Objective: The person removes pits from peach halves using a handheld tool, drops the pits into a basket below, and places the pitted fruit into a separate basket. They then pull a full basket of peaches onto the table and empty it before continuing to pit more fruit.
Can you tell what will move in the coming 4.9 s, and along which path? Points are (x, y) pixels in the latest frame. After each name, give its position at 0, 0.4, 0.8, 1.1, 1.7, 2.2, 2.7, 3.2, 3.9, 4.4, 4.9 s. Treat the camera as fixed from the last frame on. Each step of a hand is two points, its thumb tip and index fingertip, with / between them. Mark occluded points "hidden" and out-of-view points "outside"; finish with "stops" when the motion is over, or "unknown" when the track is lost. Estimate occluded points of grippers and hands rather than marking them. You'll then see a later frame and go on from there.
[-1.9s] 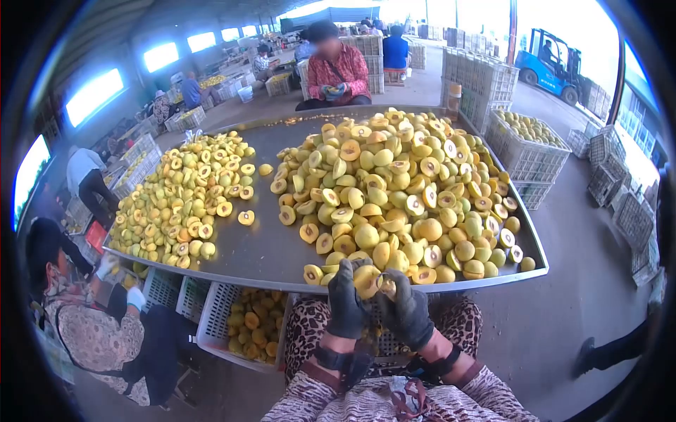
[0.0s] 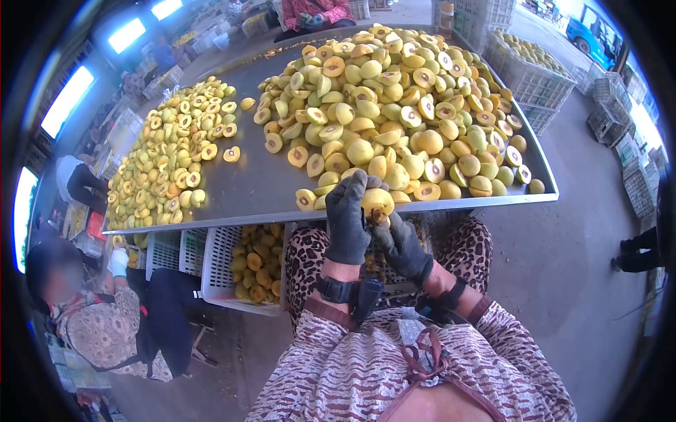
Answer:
small pitting tool: (381, 219) (381, 218) (385, 229) (390, 224) (360, 245) (333, 263) (362, 245) (352, 208) (375, 213) (375, 234) (384, 253)
yellow peach half: (377, 204) (385, 199) (385, 212) (401, 207) (422, 220) (291, 234) hidden hidden hidden hidden hidden
yellow peach half: (305, 199) (305, 199) (305, 199) (305, 199) (305, 199) (305, 199) (311, 194) (339, 199) (358, 206) (360, 233) (370, 247)
left hand: (356, 174)/(375, 185) (377, 191)/(377, 181) (359, 184)/(381, 189) (389, 171)/(397, 187) (404, 185)/(418, 200) (250, 222)/(292, 224) (312, 197)/(306, 191) (313, 197)/(333, 179) (327, 199)/(357, 182) (331, 201)/(365, 211) (356, 212)/(376, 236)
right hand: (375, 226)/(373, 215) (377, 219)/(373, 220) (384, 233)/(375, 223) (384, 231)/(373, 229) (403, 244)/(396, 257) (337, 275)/(329, 276) (355, 252)/(363, 259) (346, 216)/(345, 206) (377, 220)/(373, 230) (373, 247)/(387, 239) (380, 268)/(383, 267)

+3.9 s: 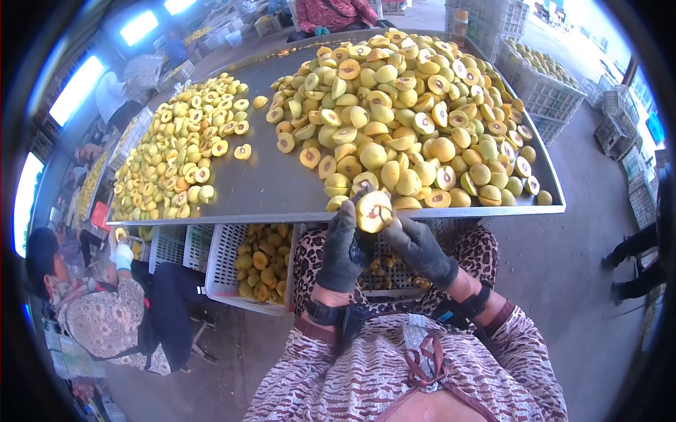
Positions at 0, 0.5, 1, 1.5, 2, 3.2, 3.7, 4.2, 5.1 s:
small pitting tool: (388, 218) (387, 239) (394, 258) (376, 228) (391, 225) (384, 256) (381, 210) (386, 212) (404, 217)
yellow peach half: (373, 211) (372, 237) (381, 252) (366, 220) (396, 211) hidden hidden hidden hidden
yellow peach half: (337, 204) (337, 204) (337, 204) (337, 204) (337, 204) (337, 204) (347, 197) (367, 190) (393, 200)
left hand: (342, 203)/(372, 186) (345, 204)/(378, 216) (370, 216)/(388, 241) (344, 217)/(361, 203) (369, 186)/(395, 195) (336, 201)/(324, 195) (336, 201)/(335, 192) (369, 191)/(359, 177) (368, 193)/(387, 180)
right hand: (389, 226)/(385, 235) (385, 252)/(399, 244) (389, 272)/(392, 272) (381, 239)/(368, 249) (382, 237)/(376, 215) (379, 265)/(388, 267) (375, 220)/(380, 223) (380, 219)/(378, 224) (397, 225)/(395, 226)

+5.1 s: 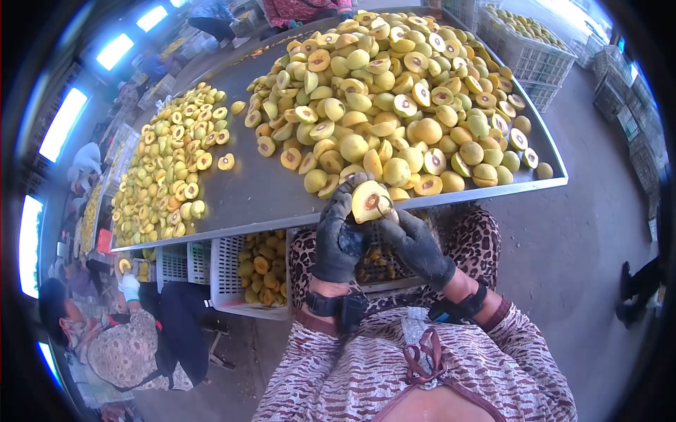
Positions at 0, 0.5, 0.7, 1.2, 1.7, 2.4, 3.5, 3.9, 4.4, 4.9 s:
small pitting tool: (389, 213) (378, 217) (378, 223) (380, 233) (379, 255) (352, 264) (378, 208) (379, 225) (373, 240) (388, 261)
yellow peach half: (370, 202) (352, 212) (351, 220) (361, 240) (386, 286) (329, 245) hidden hidden hidden hidden
yellow peach half: hidden hidden (353, 178) (353, 178) (353, 178) (353, 178) (351, 200) (360, 212) (366, 224) (272, 246)
left hand: (343, 196)/(364, 178) (333, 202)/(357, 183) (329, 196)/(360, 190) (334, 192)/(364, 199) (342, 208)/(372, 226) (266, 216)/(297, 222) (340, 213)/(349, 193) (345, 220)/(353, 191) (336, 204)/(367, 208) (250, 228)/(271, 229)
right hand: (382, 223)/(380, 223) (369, 227)/(365, 228) (368, 233)/(365, 224) (375, 242)/(368, 236) (384, 261)/(374, 278) (365, 285)/(347, 267) (366, 220)/(365, 228) (368, 241)/(364, 234) (356, 248)/(354, 242) (377, 288)/(382, 289)

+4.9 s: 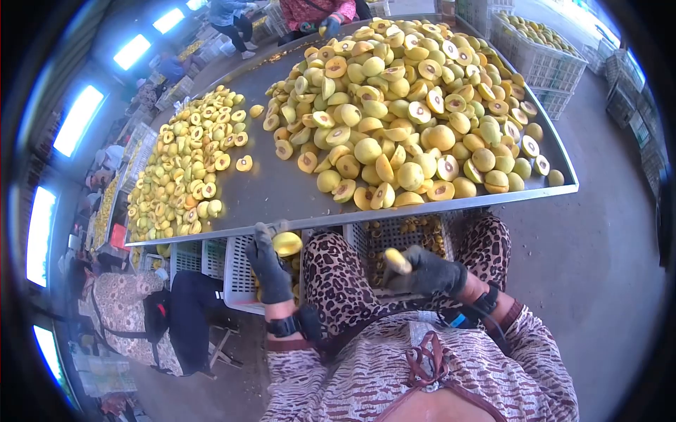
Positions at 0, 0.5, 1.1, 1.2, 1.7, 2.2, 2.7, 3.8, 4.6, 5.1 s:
small pitting tool: (398, 263) (395, 227) (379, 217) (381, 217) (387, 235) (384, 286) (399, 230) (384, 233) (380, 262) (395, 248)
yellow peach half: (344, 191) (349, 188) (365, 202) (367, 201) (380, 215) (339, 237) hidden hidden hidden hidden
yellow peach half: (328, 180) (328, 180) (328, 180) (328, 180) (328, 180) (328, 180) (328, 172) (377, 215) (380, 240) hidden
left hand: (266, 225)/(286, 227) (355, 184)/(344, 185) (339, 193)/(360, 180) (343, 193)/(363, 179) (353, 196)/(375, 206) (303, 216)/(331, 232) (345, 185)/(332, 170) (352, 195)/(374, 200) (352, 211)/(374, 225) (319, 167)/(310, 163)
right hand: (387, 288)/(391, 290) (387, 249)/(387, 246) (367, 228)/(367, 225) (367, 226)/(367, 225) (371, 246)/(369, 239) (380, 310)/(370, 302) (387, 254)/(383, 258) (371, 247)/(367, 243) (367, 288)/(352, 272) (393, 266)/(392, 269)

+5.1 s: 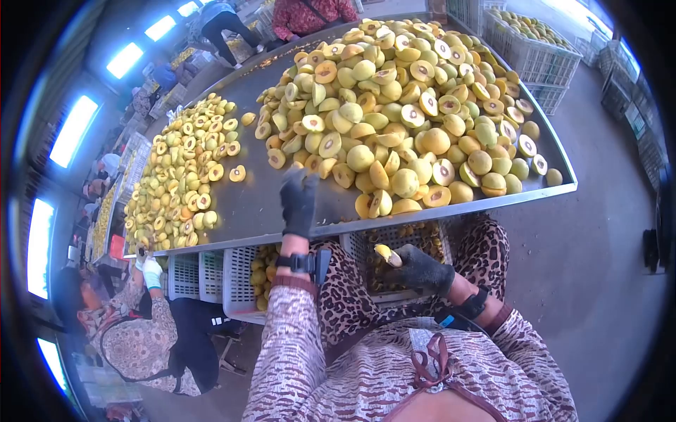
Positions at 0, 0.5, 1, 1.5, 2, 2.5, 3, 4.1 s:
small pitting tool: (392, 257) (371, 245) (376, 232) (385, 251) (373, 281) (397, 267) (404, 244) (375, 246)
yellow peach half: hidden (324, 199) (361, 226) (377, 232) (365, 266) (276, 251) hidden hidden
yellow peach half: hidden hidden (315, 195) (315, 195) (315, 195) (315, 195) (316, 197) (360, 242)
left hand: (312, 177)/(303, 172) (313, 198)/(321, 190) (348, 224)/(358, 206) (352, 212)/(376, 223) (342, 237)/(366, 258) (254, 219)/(258, 217) (325, 198)/(322, 188) (335, 225)/(356, 218)
right hand: (390, 276)/(389, 279) (362, 264)/(362, 264) (367, 245)/(367, 239) (367, 262)/(361, 257) (364, 307)/(343, 287) (395, 281)/(397, 279) (386, 261)/(387, 258) (363, 258)/(365, 257)

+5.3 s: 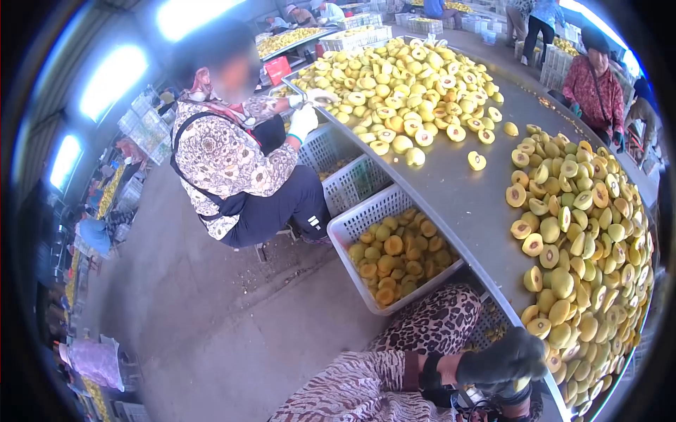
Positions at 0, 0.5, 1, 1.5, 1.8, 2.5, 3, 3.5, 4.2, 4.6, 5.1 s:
small pitting tool: hidden (499, 368) (505, 353) (512, 332) (529, 337) (527, 348) (527, 348) (518, 320) (488, 306) (475, 296) (488, 326)
yellow peach half: (533, 279) (533, 279) (534, 277) (514, 299) (535, 317) (531, 334) (539, 335) (528, 310) (485, 281) (469, 284) (491, 310)
left hand: (541, 368)/(531, 366) (490, 232)/(479, 232) (538, 283)/(534, 273) (499, 277)/(520, 278) (525, 309)/(539, 297) (525, 310)/(540, 314) (533, 314)/(547, 314) (519, 294)/(534, 293) (471, 259)/(496, 264) (460, 261)/(478, 269) (485, 299)/(493, 297)
right hand: (487, 362)/(483, 356) (492, 376)/(491, 371) (507, 376)/(501, 375) (503, 341)/(509, 332) (531, 344)/(515, 341) (519, 354)/(519, 355) (519, 353)/(517, 350) (511, 324)/(511, 321) (477, 316)/(488, 308) (465, 305)/(474, 304) (480, 332)/(485, 328)

